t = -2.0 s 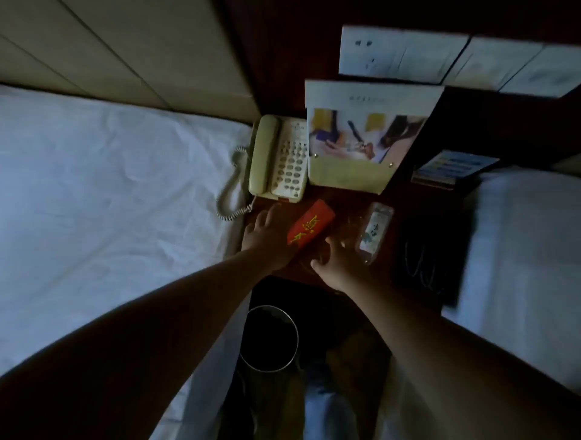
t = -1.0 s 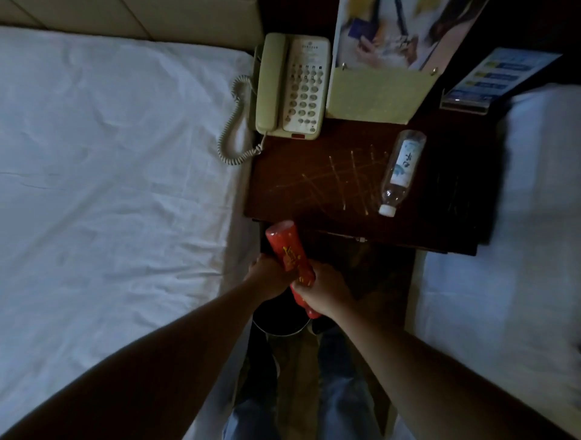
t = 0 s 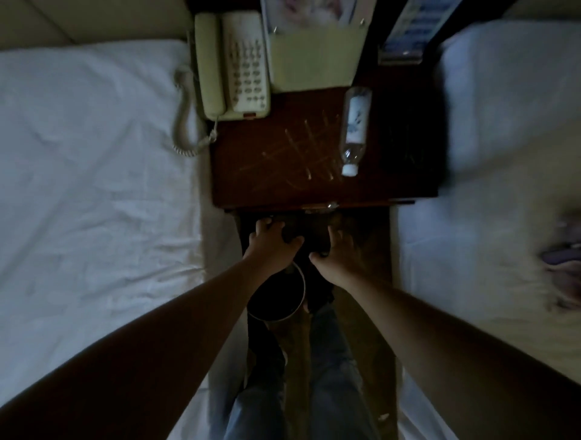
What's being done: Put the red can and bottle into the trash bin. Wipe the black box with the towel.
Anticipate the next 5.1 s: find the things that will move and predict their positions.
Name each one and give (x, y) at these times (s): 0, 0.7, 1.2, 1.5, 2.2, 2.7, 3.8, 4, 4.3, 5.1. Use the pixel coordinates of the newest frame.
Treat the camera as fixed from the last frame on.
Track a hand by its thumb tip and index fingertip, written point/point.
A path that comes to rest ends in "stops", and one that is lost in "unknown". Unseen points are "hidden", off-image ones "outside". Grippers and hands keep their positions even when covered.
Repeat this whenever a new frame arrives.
clear plastic bottle: (355, 130) (353, 131) (341, 155) (305, 248) hidden hidden hidden hidden hidden hidden
pink towel: (565, 263) (565, 263) (565, 263) (565, 263) (565, 263) (565, 263) (534, 262) (523, 261) (507, 218) (425, 132)
flat black box: (406, 141) (406, 141) (406, 141) (406, 141) (406, 141) (406, 141) (406, 141) (406, 141) (406, 141) (401, 154)
left hand: (302, 235)/(282, 221) (366, 133)/(344, 100) (352, 157)/(330, 145) (311, 255)/(299, 250) (283, 315)/(271, 281) (453, 341)/(428, 242) outside/(579, 237) (564, 262)/(549, 227) (524, 207)/(503, 177) (409, 119)/(395, 87)
right hand: (310, 250)/(332, 223) (358, 146)/(376, 116) (336, 174)/(353, 147) (296, 271)/(310, 246) (280, 330)/(303, 294) (493, 352)/(532, 282) outside (578, 269)/outside (564, 207)/(577, 177) (430, 102)/(431, 81)

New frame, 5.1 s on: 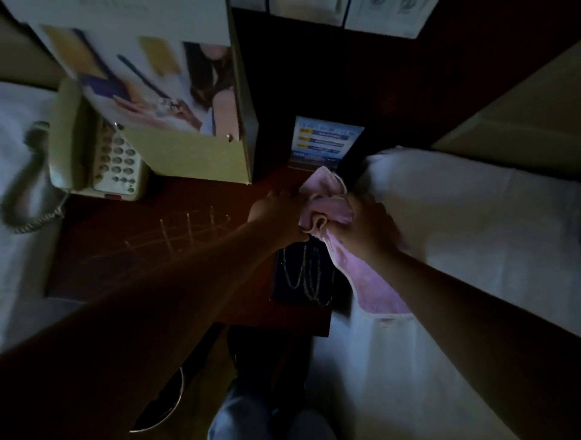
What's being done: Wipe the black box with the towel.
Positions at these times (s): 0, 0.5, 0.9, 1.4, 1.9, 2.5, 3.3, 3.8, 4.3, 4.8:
pink towel: (343, 243) (346, 241) (431, 312) (387, 433) (442, 375) (357, 396) (375, 406) (402, 360) (428, 374) (389, 368)
flat black box: (304, 268) (318, 266) (364, 332) outside outside outside outside (381, 435) outside (354, 431)
left hand: (308, 237)/(302, 196) (310, 255)/(296, 228) (364, 389)/(358, 355) outside outside outside outside outside outside outside
right hand: (329, 227)/(338, 201) (314, 229)/(322, 229) (473, 367)/(511, 304) outside outside/(407, 432) outside outside outside/(421, 433) outside/(418, 406) outside

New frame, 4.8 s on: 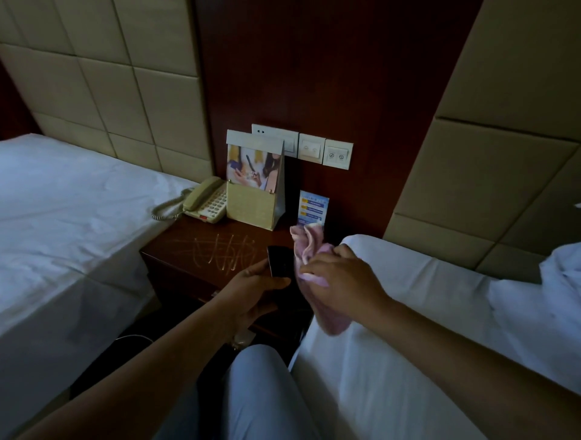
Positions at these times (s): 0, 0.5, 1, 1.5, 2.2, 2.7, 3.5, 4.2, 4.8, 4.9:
pink towel: (316, 277) (337, 288) (309, 258) (332, 298) (302, 268) (360, 274) (364, 278) (334, 277) (365, 298) (368, 303)
flat black box: (285, 272) (296, 278) (279, 264) (288, 270) (292, 238) (302, 259) (317, 282) (315, 302) (303, 289) (305, 291)
left hand: (287, 283)/(294, 259) (283, 284)/(287, 261) (281, 274)/(283, 253) (281, 274)/(281, 253) (290, 252)/(300, 254) (289, 276)/(289, 255) (307, 294)/(314, 264) (297, 303)/(304, 279) (277, 295)/(287, 274) (277, 298)/(288, 277)
right hand: (307, 276)/(301, 272) (328, 264)/(324, 261) (306, 279)/(302, 275) (327, 278)/(320, 273) (296, 282)/(296, 276) (356, 242)/(349, 239) (336, 240)/(325, 241) (305, 245)/(302, 249) (337, 288)/(334, 267) (342, 288)/(345, 276)

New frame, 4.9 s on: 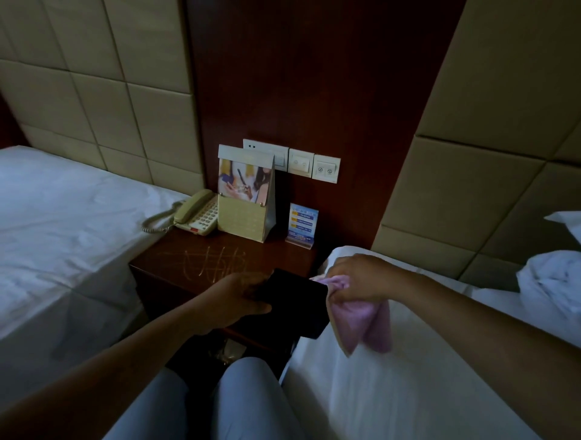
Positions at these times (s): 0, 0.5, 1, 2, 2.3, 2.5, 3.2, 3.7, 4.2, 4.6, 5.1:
pink towel: (356, 313) (338, 300) (344, 289) (296, 309) (318, 318) (300, 281) (299, 286) (340, 294) (325, 293) (292, 301) (346, 256)
flat black box: (294, 302) (286, 285) (291, 278) (278, 274) (274, 273) (273, 258) (266, 271) (291, 268) (278, 254) (285, 239) (307, 277)
left hand: (268, 309)/(278, 288) (264, 275)/(271, 277) (275, 280)/(285, 264) (272, 276)/(283, 267) (262, 280)/(270, 261) (280, 275)/(293, 259) (270, 282)/(273, 256) (271, 279)/(275, 248) (259, 263)/(258, 235) (273, 251)/(270, 224) (286, 282)/(294, 249)
right hand: (331, 298)/(333, 287) (326, 287)/(328, 281) (322, 245)/(322, 228) (275, 278)/(271, 262) (316, 279)/(312, 257) (285, 259)/(283, 234) (295, 253)/(292, 234) (334, 243)/(335, 242) (333, 254)/(330, 259) (313, 258)/(301, 267) (323, 224)/(320, 220)

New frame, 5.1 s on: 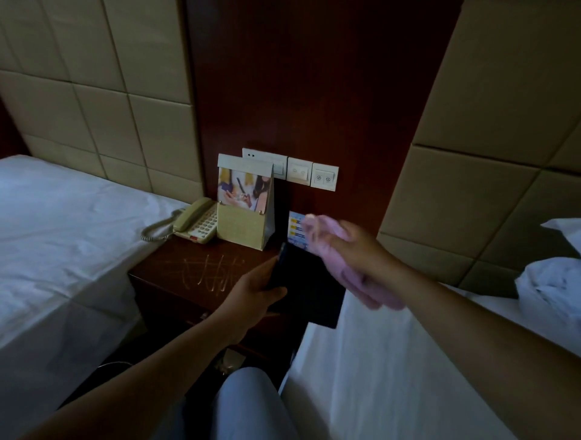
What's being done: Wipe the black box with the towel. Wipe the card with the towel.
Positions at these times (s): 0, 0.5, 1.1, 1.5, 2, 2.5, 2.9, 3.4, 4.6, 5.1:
pink towel: (345, 265) (352, 311) (334, 320) (340, 341) (417, 308) (405, 307) (371, 286) (326, 268) (323, 236) (313, 238)
flat black box: (307, 286) (291, 291) (280, 280) (291, 268) (338, 333) (368, 373) (367, 363) stops
blue card in acrylic stand: (298, 230) (298, 230) (298, 230) (298, 230) (298, 230) (298, 230) (298, 230) (312, 192) (235, 67) (250, 80)
left hand: (285, 291)/(294, 258) (265, 293)/(272, 258) (264, 263)/(263, 262) (287, 286)/(289, 282) (328, 340)/(324, 331) (361, 376)/(352, 364) (319, 290)/(305, 274) (296, 226)/(286, 209) (298, 236)/(312, 226) (292, 232)/(304, 224)
right hand: (322, 233)/(319, 228) (329, 272)/(335, 282) (309, 283)/(309, 287) (324, 287)/(335, 301) (404, 266)/(411, 277) (399, 269)/(405, 269) (358, 247)/(363, 249) (313, 237)/(315, 235) (305, 215)/(303, 216) (304, 241)/(302, 240)

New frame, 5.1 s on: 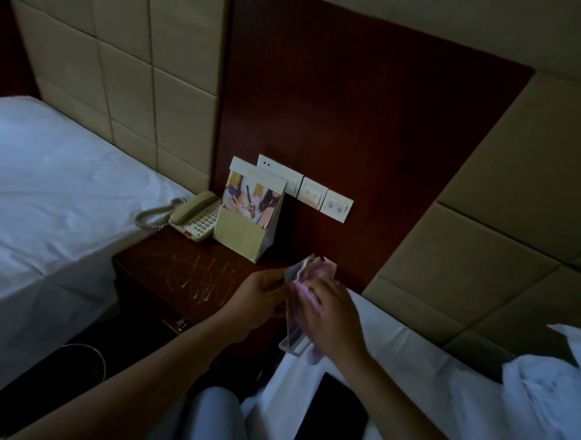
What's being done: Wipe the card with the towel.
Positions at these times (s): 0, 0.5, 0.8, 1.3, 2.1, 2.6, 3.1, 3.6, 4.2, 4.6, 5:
pink towel: (311, 290) (311, 323) (302, 299) (315, 325) (329, 336) (327, 323) (299, 363) (363, 312) (336, 323) (305, 285) (304, 288)
blue card in acrylic stand: (295, 308) (297, 312) (291, 289) (294, 287) (295, 291) (293, 290) (301, 283) (289, 300) (296, 284) (271, 289) (288, 307)
left hand: (292, 284)/(306, 278) (291, 292)/(306, 279) (288, 277)/(299, 270) (277, 267)/(290, 261) (274, 264)/(286, 259) (277, 259)/(290, 255) (285, 263)/(299, 258) (272, 266)/(286, 263) (264, 258)/(270, 264) (255, 277)/(269, 282) (277, 279)/(295, 285)
right hand: (302, 294)/(300, 287) (307, 271)/(302, 271) (285, 310)/(286, 292) (314, 283)/(308, 280) (316, 297)/(311, 288) (304, 325)/(305, 314) (292, 333)/(288, 328) (360, 251)/(354, 271) (317, 284)/(321, 285) (304, 318)/(302, 304) (292, 271)/(290, 260)

